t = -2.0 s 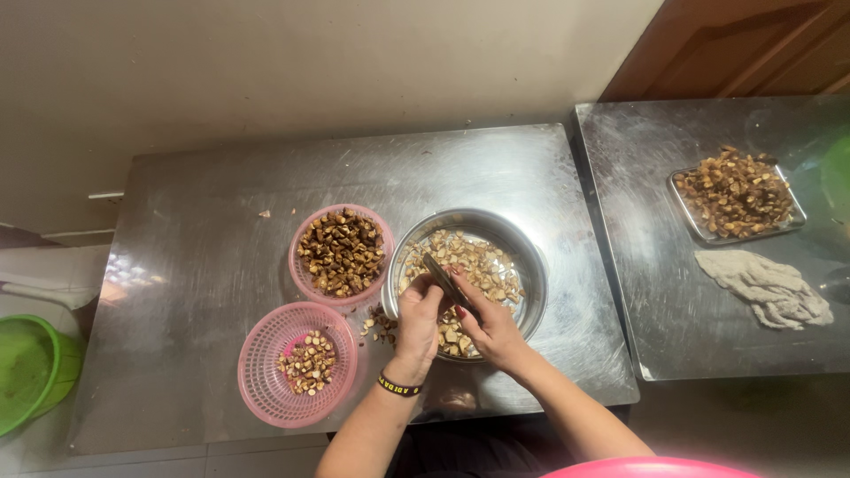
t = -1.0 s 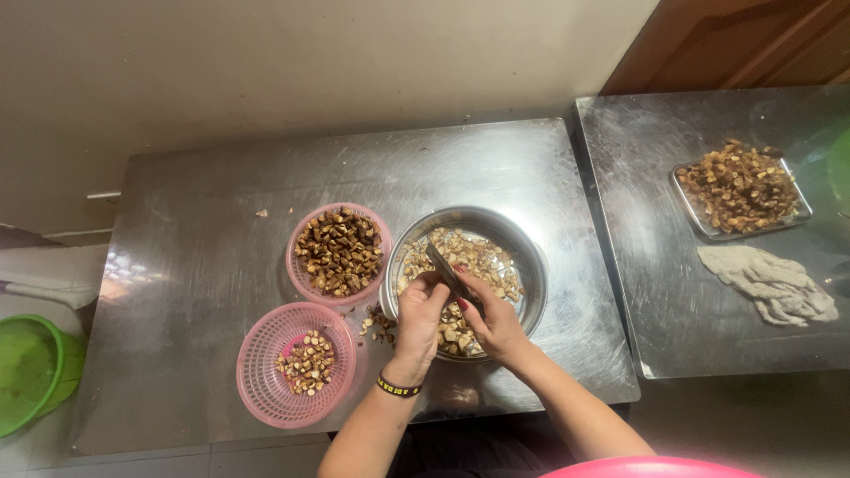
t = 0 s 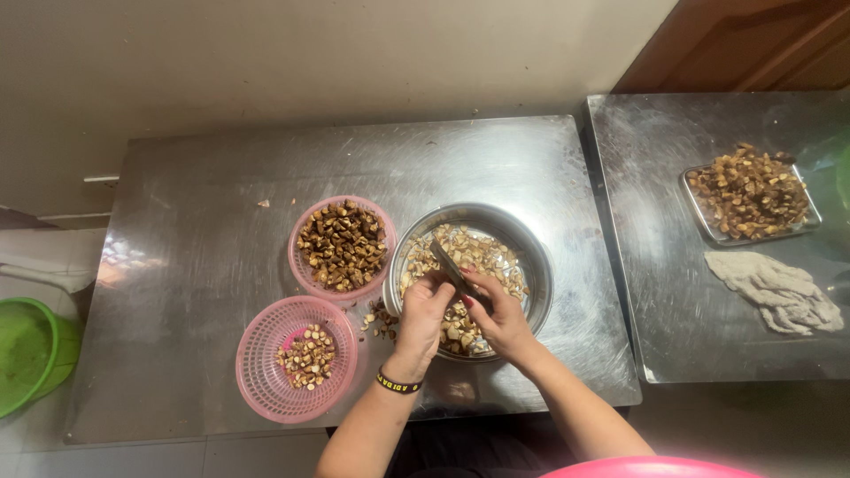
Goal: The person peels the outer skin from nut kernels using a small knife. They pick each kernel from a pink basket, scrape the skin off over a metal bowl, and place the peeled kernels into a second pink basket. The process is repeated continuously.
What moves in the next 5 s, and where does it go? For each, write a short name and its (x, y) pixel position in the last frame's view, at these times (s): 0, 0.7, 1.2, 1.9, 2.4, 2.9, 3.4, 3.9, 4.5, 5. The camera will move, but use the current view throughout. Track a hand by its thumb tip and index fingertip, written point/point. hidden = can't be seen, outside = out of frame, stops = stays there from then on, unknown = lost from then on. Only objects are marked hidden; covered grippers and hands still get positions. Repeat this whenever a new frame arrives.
small knife: (461, 283) (463, 292) (495, 285) (487, 300) (506, 304) (492, 296) (492, 305) (487, 319) (416, 320) (403, 329)
brown nut kernel: hidden hidden hidden hidden hidden hidden (371, 258) (423, 273) (393, 312) (380, 327)
left hand: (453, 283)/(457, 273) (448, 281)/(453, 272) (447, 279)/(450, 269) (457, 285)/(461, 281) (403, 275)/(408, 269) (335, 265)/(326, 258) (363, 250)/(363, 243) (416, 274)/(421, 264) (399, 314)/(402, 303) (386, 331)/(395, 319)
right hand: (464, 302)/(464, 274) (469, 311)/(468, 274) (495, 290)/(492, 262) (482, 298)/(472, 270) (505, 299)/(499, 268) (494, 305)/(488, 274) (493, 303)/(488, 269) (486, 308)/(475, 278) (416, 335)/(410, 295) (415, 344)/(402, 320)

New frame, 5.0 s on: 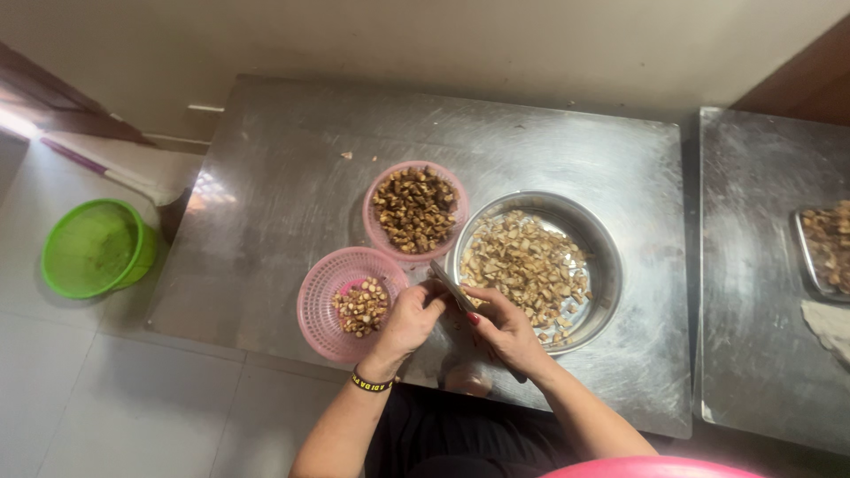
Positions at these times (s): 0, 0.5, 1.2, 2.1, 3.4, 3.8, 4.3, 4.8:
small knife: (464, 300) (454, 310) (503, 285) (538, 287) (557, 284) (530, 267) (544, 280) (535, 272)
brown nut kernel: (441, 293) (425, 290) (485, 264) (521, 255) (518, 240) (509, 249) (530, 239) (513, 247)
left hand: (447, 298)/(456, 289) (417, 298)/(418, 289) (490, 268)/(497, 259) (520, 260)/(531, 248) (507, 246)/(516, 235) (514, 255)/(524, 246) (524, 251)/(532, 238) (512, 244)/(525, 238)
right hand: (473, 317)/(464, 292) (454, 305)/(444, 277) (503, 298)/(504, 261) (540, 281)/(534, 255) (559, 268)/(565, 235) (527, 283)/(533, 248) (550, 276)/(544, 248) (537, 288)/(534, 246)

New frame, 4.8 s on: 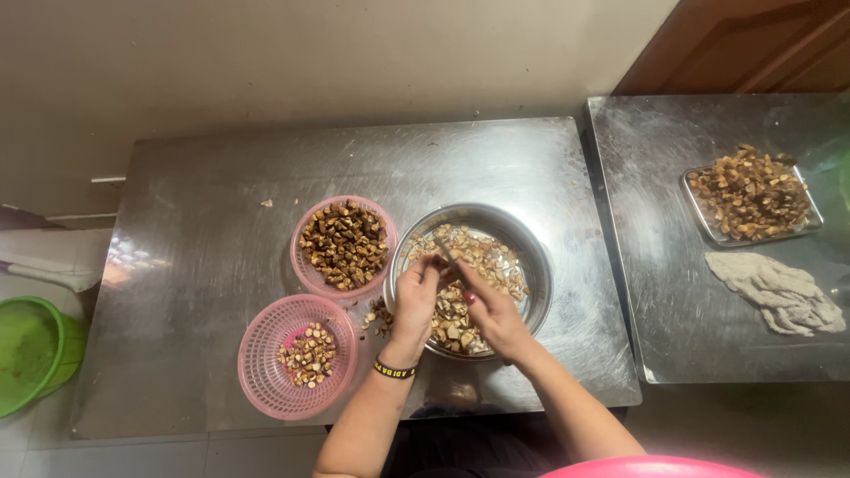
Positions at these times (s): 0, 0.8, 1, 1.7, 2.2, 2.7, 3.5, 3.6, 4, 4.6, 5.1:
small knife: (464, 284) (483, 291) (455, 281) (487, 292) (454, 283) (455, 278) (453, 281) (455, 279) (505, 300) (500, 307) (502, 295)
left hand: (437, 262)/(449, 253) (432, 263)/(440, 251) (443, 268)/(451, 257) (425, 263)/(433, 256) (440, 275)/(448, 268) (448, 280)/(453, 273) (444, 278)/(450, 268) (446, 277)/(452, 270) (433, 271)/(440, 265) (455, 289)/(452, 285) (338, 272)/(330, 266)
right hand: (469, 299)/(458, 260) (482, 282)/(477, 250) (464, 300)/(456, 262) (491, 276)/(483, 249) (455, 302)/(452, 269) (455, 297)/(458, 260) (457, 302)/(454, 269) (460, 297)/(457, 268) (503, 272)/(493, 252) (497, 292)/(492, 259) (501, 291)/(490, 264)

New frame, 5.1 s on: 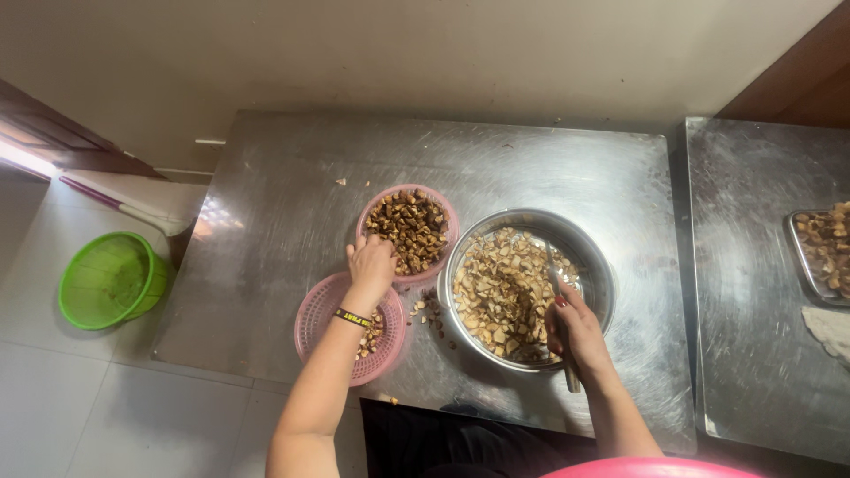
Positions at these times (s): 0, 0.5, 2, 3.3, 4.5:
small knife: (559, 308) (534, 310) (525, 299) (551, 306) (524, 294)
brown nut kernel: hidden (445, 256) (504, 279) (516, 272) (504, 282)
left hand: (398, 256)/(392, 249) (446, 253)/(450, 239) (506, 282)/(514, 269) (507, 280)/(515, 267) (511, 286)/(519, 276)
right hand: (559, 303)/(551, 275) (534, 315)/(528, 280) (524, 320)/(531, 277) (557, 293)/(554, 263) (525, 313)/(529, 279)

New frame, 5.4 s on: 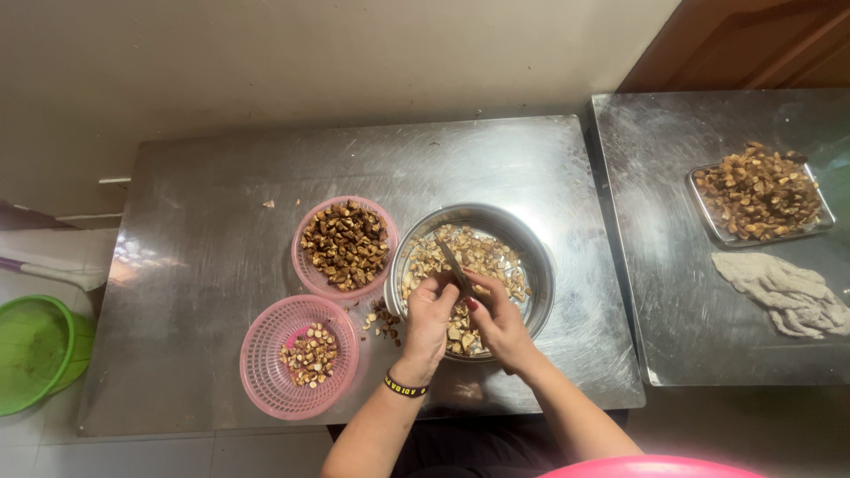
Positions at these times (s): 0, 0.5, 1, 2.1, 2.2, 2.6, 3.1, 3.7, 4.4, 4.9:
small knife: (466, 287) (464, 294) (498, 301) (449, 306) (450, 306) (469, 325) (460, 305) (488, 305) (489, 293) (464, 287)
brown nut kernel: hidden hidden hidden (426, 291) (428, 296) (445, 290) (437, 292) (457, 268) (461, 270) (445, 277)
left hand: (455, 285)/(460, 276) (450, 281)/(459, 274) (422, 280)/(423, 269) (434, 290)/(443, 278) (437, 296)/(445, 277) (442, 299)/(447, 279) (447, 294)/(454, 275) (452, 277)/(458, 264) (452, 274)/(458, 265) (451, 279)/(461, 271)
right hand: (469, 302)/(467, 273) (470, 314)/(467, 275) (499, 308)/(494, 275) (456, 328)/(451, 286) (458, 330)/(452, 288) (473, 316)/(457, 288) (468, 329)/(464, 286) (487, 297)/(482, 263) (494, 285)/(478, 267) (468, 306)/(469, 271)

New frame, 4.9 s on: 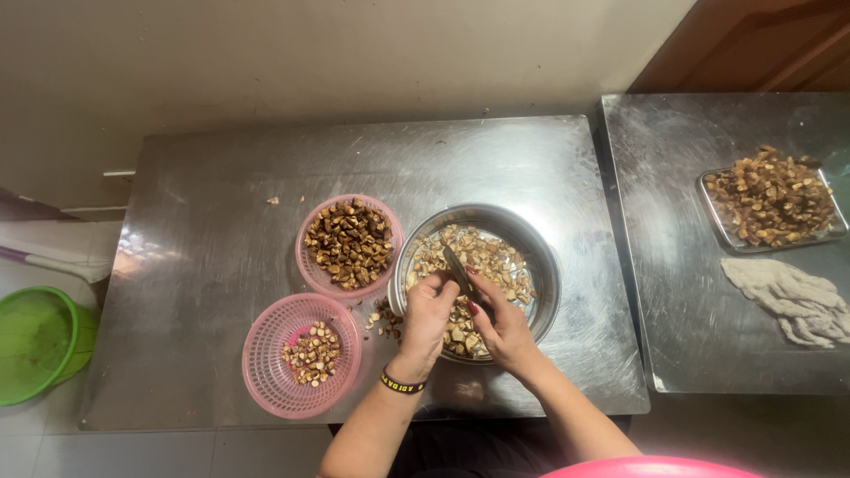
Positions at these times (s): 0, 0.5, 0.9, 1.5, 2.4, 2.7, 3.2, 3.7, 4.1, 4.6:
small knife: (469, 289) (479, 304) (476, 289) (502, 311) (464, 301) (461, 301) (470, 299) (489, 304) (473, 286) (472, 290)
brown nut kernel: hidden hidden hidden hidden (439, 286) (441, 291) (446, 283) (456, 270) (454, 279) (451, 277)
left hand: (456, 281)/(466, 273) (453, 278)/(460, 271) (466, 287)/(472, 281) (403, 258)/(401, 254) (439, 286)/(448, 276) (448, 292)/(456, 281) (450, 284)/(458, 272) (453, 277)/(461, 268) stops
right hand: (473, 308)/(475, 274) (479, 308)/(472, 273) (478, 307)/(477, 278) (500, 300)/(495, 270) (467, 319)/(462, 280) (469, 323)/(467, 283) (476, 321)/(473, 277) (491, 301)/(485, 264) (478, 306)/(474, 273) (478, 313)/(474, 272)

